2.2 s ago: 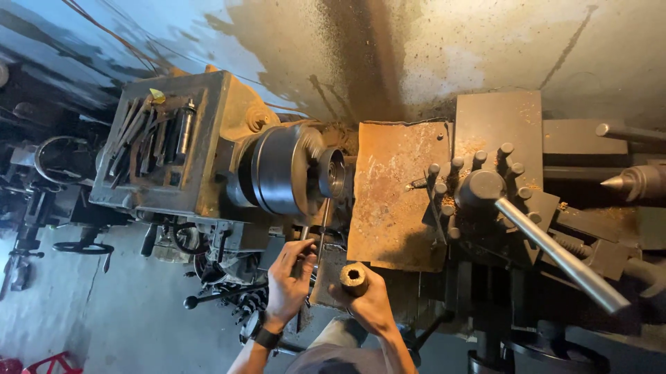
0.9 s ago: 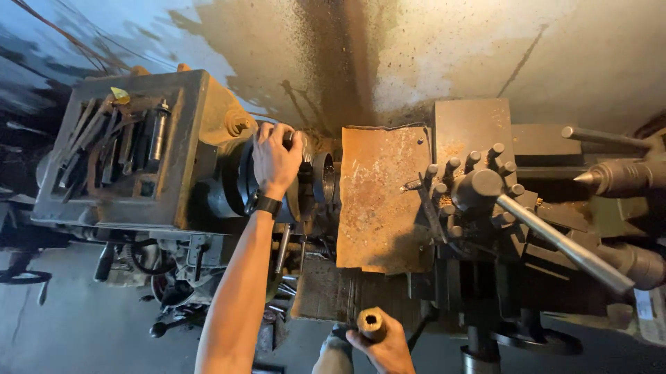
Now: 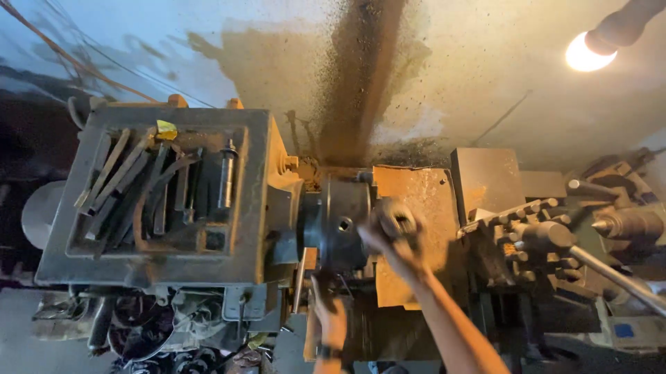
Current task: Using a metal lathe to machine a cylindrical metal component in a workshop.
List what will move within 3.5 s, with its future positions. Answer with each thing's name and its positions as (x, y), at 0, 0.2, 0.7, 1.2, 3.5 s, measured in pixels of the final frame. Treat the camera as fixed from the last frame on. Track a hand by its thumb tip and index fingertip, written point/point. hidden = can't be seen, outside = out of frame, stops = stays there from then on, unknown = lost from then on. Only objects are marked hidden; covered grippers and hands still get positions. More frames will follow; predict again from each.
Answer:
metal cylinder with hexagonal hole: (395, 223) (345, 182) (323, 177) (455, 345) hidden
round steel lathe chuck: (343, 223) (350, 231) (350, 234) (326, 210) (326, 210)
black carriage handwheel: (548, 348) (548, 348) (548, 348) (548, 348) (522, 361)
lathe carriage with tool post: (541, 247) (541, 247) (541, 247) (541, 247) (418, 221)
left hand: (332, 282)/(331, 274) (309, 249)/(325, 244) (312, 253)/(334, 243) (332, 286)/(345, 286) outside
right hand: (363, 238)/(375, 223) (327, 188)/(336, 182) (314, 183)/(322, 178) (443, 333)/(447, 331) (556, 373)/outside

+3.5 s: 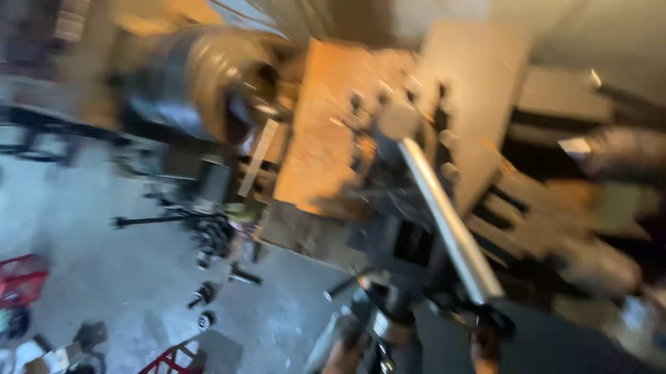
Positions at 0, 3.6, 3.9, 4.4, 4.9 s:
cross-slide crank with silver dial: (387, 338) (346, 312) stops
black carriage handwheel: (470, 312) hidden (418, 271) stops
lathe carriage with tool post: (398, 135) (331, 139) (330, 125) (308, 115) (307, 118)
left hand: (359, 344)/(362, 339) (340, 321)/(336, 308) (340, 314)/(330, 311) (343, 314)/(332, 310) (346, 317)/(335, 313)

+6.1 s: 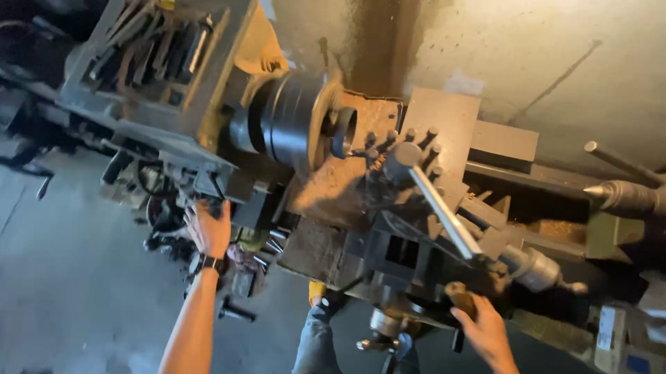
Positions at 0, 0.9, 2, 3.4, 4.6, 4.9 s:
metal cylinder with hexagonal hole: (460, 300) (348, 276) (348, 260) (347, 261) (329, 73) (305, 55)
round steel lathe chuck: (300, 121) (300, 121) (300, 121) (307, 111) (341, 136) (329, 136)
left hand: (231, 208)/(214, 209) (301, 253)/(305, 240) (313, 202)/(320, 198) (323, 145)/(322, 137) (308, 167)/(320, 157) (302, 159)/(323, 151)
right hand: (456, 312)/(467, 297) (325, 280)/(335, 271) (330, 253)/(340, 245) (330, 255)/(339, 248) (287, 72)/(301, 67) (271, 56)/(277, 49)

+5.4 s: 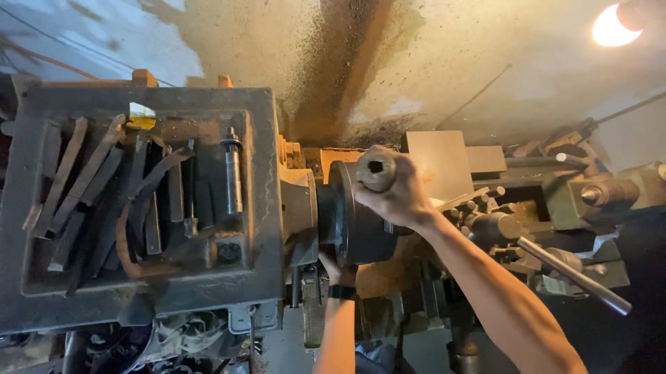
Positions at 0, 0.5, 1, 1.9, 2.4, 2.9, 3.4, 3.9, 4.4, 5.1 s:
metal cylinder with hexagonal hole: (376, 170) (415, 213) (495, 314) hidden hidden hidden hidden hidden hidden hidden
flat steel wrench: hidden hidden hidden hidden hidden (345, 344) (379, 237) (337, 267) (377, 232) (333, 139)
left hand: (314, 238)/(332, 219) (312, 239)/(329, 223) (325, 274)/(334, 274) (346, 294)/(350, 291) (356, 299)/(356, 295) outside (348, 268)/(335, 263) (339, 256)/(341, 252) (341, 280)/(326, 267) (346, 198)/(329, 180)
right hand: (357, 186)/(363, 177) (389, 229)/(397, 221) (494, 327)/(499, 304) outside/(491, 360) outside (355, 362)/(342, 336) (361, 234)/(358, 237) (340, 262)/(341, 261) (372, 236)/(358, 235) (327, 128)/(330, 140)

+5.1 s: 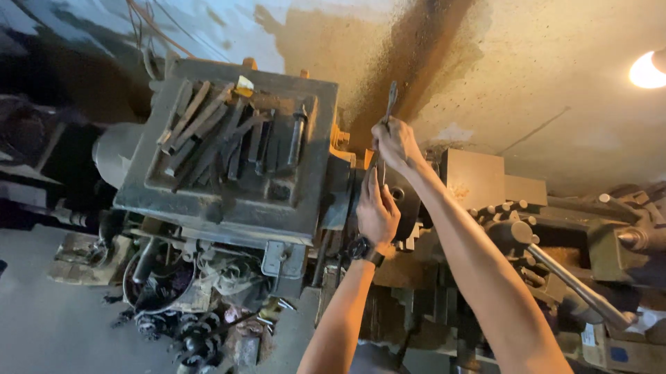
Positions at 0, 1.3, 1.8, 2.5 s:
flat steel wrench: (383, 135) (389, 131) (401, 160) (327, 332)
left hand: (385, 185)/(373, 165) (387, 179)/(376, 156) (388, 222)/(357, 195) (329, 350)/(331, 342)
right hand: (380, 125)/(381, 136) (382, 123)/(382, 134) (399, 154)/(397, 162) (336, 342)/(343, 319)

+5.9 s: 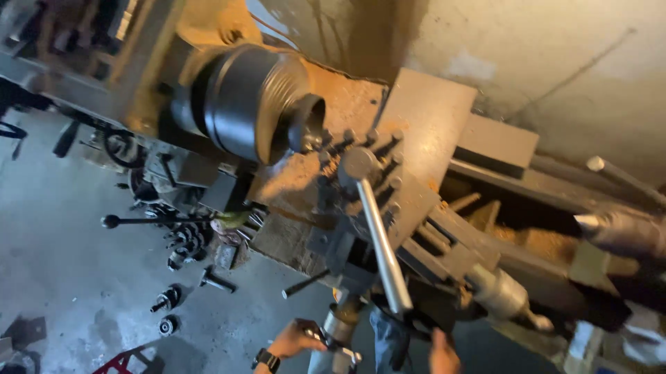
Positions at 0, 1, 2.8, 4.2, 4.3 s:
metal cylinder with hexagonal hole: hidden (422, 279) hidden (326, 334) (308, 314)
black carriage handwheel: (414, 320) (401, 313) (393, 324) stops
lathe carriage with tool post: (358, 175) (340, 159) (344, 171) stops
left hand: (324, 349)/(319, 343) (331, 345)/(320, 341) (171, 183)/(144, 178) (273, 263)/(278, 247) (271, 261)/(277, 246)
right hand: (426, 326)/(435, 334) (426, 322)/(424, 323) (459, 337)/(467, 338) (335, 322)/(334, 310) (309, 305)/(311, 293)

